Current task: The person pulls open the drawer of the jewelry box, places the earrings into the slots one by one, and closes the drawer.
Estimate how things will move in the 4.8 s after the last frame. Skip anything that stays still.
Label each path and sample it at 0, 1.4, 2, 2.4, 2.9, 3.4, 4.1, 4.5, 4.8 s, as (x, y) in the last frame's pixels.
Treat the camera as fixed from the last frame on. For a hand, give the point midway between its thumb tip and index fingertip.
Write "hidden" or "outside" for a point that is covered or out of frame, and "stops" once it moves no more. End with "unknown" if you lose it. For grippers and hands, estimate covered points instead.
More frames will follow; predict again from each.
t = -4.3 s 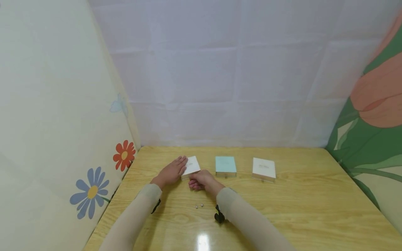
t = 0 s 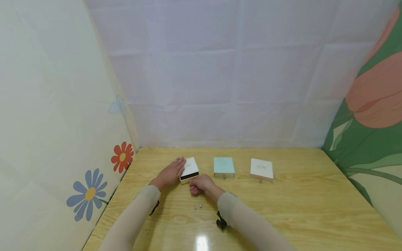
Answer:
right hand: (192, 187) (193, 189) (193, 191) (194, 192) (194, 192) (194, 193) stops

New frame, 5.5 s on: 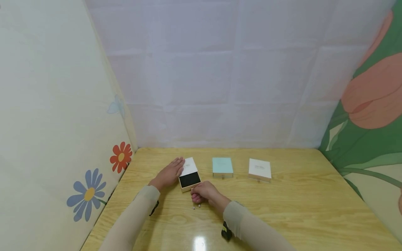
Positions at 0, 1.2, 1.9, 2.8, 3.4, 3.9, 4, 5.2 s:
right hand: (194, 196) (194, 195) (194, 196) (194, 196) (195, 195) (200, 198) (200, 200) (201, 209)

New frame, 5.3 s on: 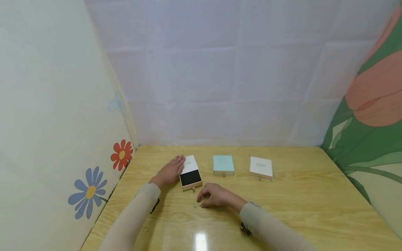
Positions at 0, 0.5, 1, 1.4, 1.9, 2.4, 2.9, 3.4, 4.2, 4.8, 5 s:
small pearl stud earring: (200, 204) (199, 204) (199, 204) (199, 200) (201, 188) (197, 180) (196, 176) stops
right hand: (202, 207) (202, 208) (202, 208) (202, 203) (203, 193) (200, 184) (198, 179) stops

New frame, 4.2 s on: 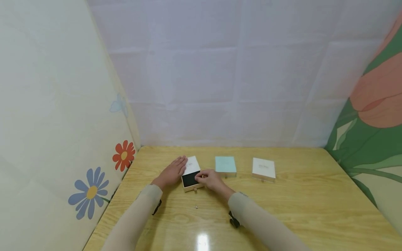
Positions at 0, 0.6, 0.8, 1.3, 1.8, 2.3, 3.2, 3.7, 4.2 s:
right hand: (198, 180) (199, 181) (199, 181) (198, 183) (198, 183) (199, 182) (200, 179) (199, 181) (197, 194)

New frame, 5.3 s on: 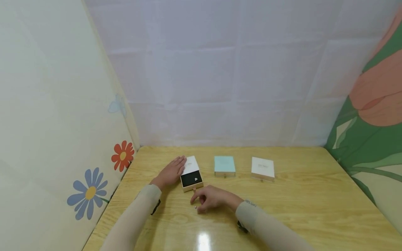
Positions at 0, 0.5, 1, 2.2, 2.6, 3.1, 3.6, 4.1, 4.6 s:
small pearl stud earring: (196, 207) (196, 207) (196, 207) (195, 207) (195, 207) (193, 203) (193, 194) (190, 185) (189, 182)
right hand: (197, 210) (197, 212) (197, 212) (197, 210) (197, 210) (197, 206) (196, 198) (194, 189) (191, 185)

